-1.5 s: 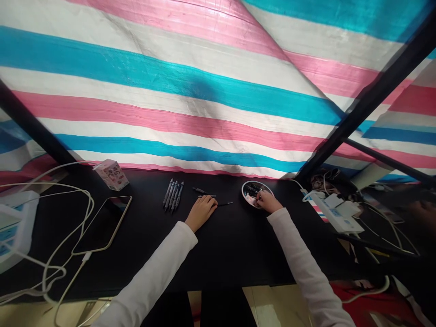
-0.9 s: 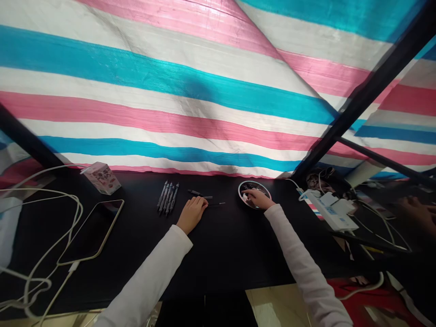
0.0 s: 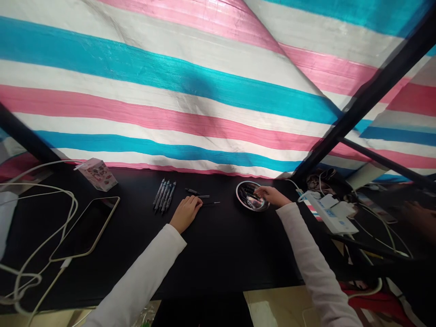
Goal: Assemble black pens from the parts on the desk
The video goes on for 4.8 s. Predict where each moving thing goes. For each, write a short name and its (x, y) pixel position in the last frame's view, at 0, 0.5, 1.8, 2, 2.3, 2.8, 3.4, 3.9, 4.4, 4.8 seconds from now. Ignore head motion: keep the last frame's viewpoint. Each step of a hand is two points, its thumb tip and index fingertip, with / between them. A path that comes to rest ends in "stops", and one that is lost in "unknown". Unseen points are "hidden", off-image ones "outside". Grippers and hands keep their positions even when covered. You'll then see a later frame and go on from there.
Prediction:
right hand: (264, 195)/(255, 194) (257, 199)/(255, 198) (250, 188)/(245, 189) (244, 199)/(243, 188) (248, 202)/(244, 192) (252, 200)/(247, 193) (249, 189)/(248, 189) (250, 190)/(250, 190) (248, 193)/(251, 193) (250, 196)/(252, 195)

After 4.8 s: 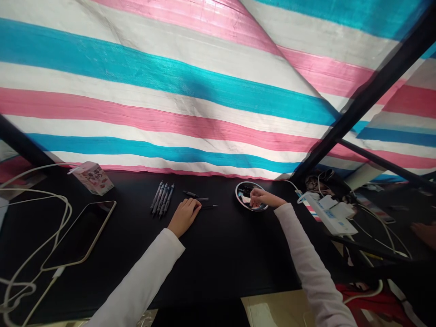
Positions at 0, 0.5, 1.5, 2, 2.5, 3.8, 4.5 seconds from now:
right hand: (249, 198)/(252, 197) (244, 199)/(247, 199) (243, 194)/(242, 193) (242, 193)/(242, 193) (254, 185)/(255, 185) (219, 205)/(217, 204) (215, 210)/(210, 207)

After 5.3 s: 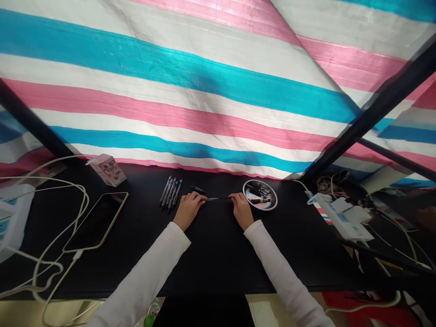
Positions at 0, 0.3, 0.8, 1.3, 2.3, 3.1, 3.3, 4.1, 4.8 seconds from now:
black pen barrel: (225, 198) (217, 204) (214, 204) (214, 202) (196, 193) (193, 190) (194, 191) (203, 198) (208, 202)
black pen grip section: (198, 189) (198, 189) (198, 189) (198, 189) (205, 188) (226, 191) (223, 191) (217, 199) (218, 204)
left hand: (204, 201)/(206, 199) (209, 205)/(213, 203) (211, 205)/(214, 201) (209, 205)/(211, 201) (197, 196)/(201, 192) (192, 193)/(197, 190) (193, 194)/(198, 191) (199, 199)/(205, 199) (204, 203)/(209, 200)
right hand: (234, 198)/(228, 198) (225, 204)/(219, 204) (220, 208)/(215, 204) (223, 205)/(218, 202) (204, 190)/(200, 190) (225, 194)/(226, 190) (222, 193)/(223, 192) (217, 201)/(216, 197) (218, 199)/(216, 205)

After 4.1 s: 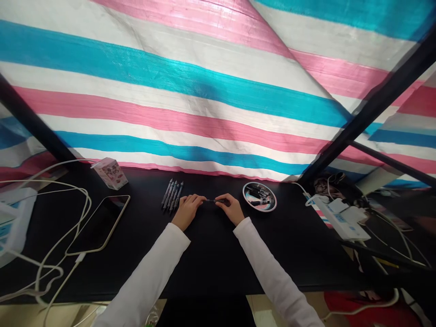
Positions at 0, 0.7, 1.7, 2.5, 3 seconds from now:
black pen barrel: (204, 200) (209, 204) (209, 202) (211, 204) (213, 192)
left hand: (201, 201)/(206, 201) (205, 205)/(211, 202) (204, 203)/(208, 202) (205, 205)/(211, 201) (203, 198)/(204, 190)
right hand: (218, 203)/(217, 199) (219, 201)/(217, 207) stops

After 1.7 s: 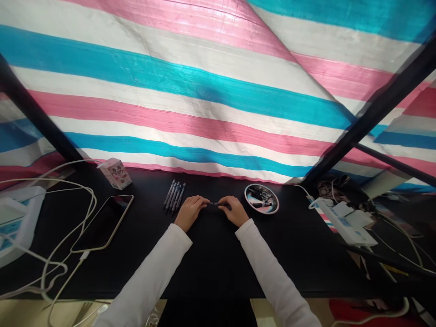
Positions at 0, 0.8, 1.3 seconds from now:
black pen barrel: (211, 203) (212, 205) (214, 194)
left hand: (205, 204)/(209, 203) (206, 206)/(213, 203) (204, 199)/(205, 191)

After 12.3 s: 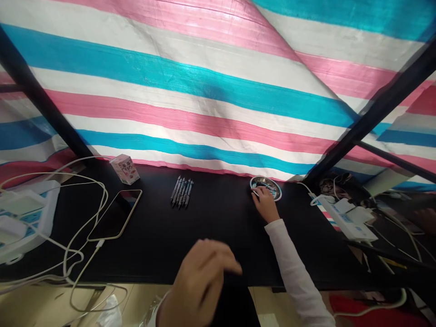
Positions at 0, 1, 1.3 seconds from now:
right hand: (252, 195)/(250, 191) (227, 203)/(222, 204) (222, 198)/(217, 198)

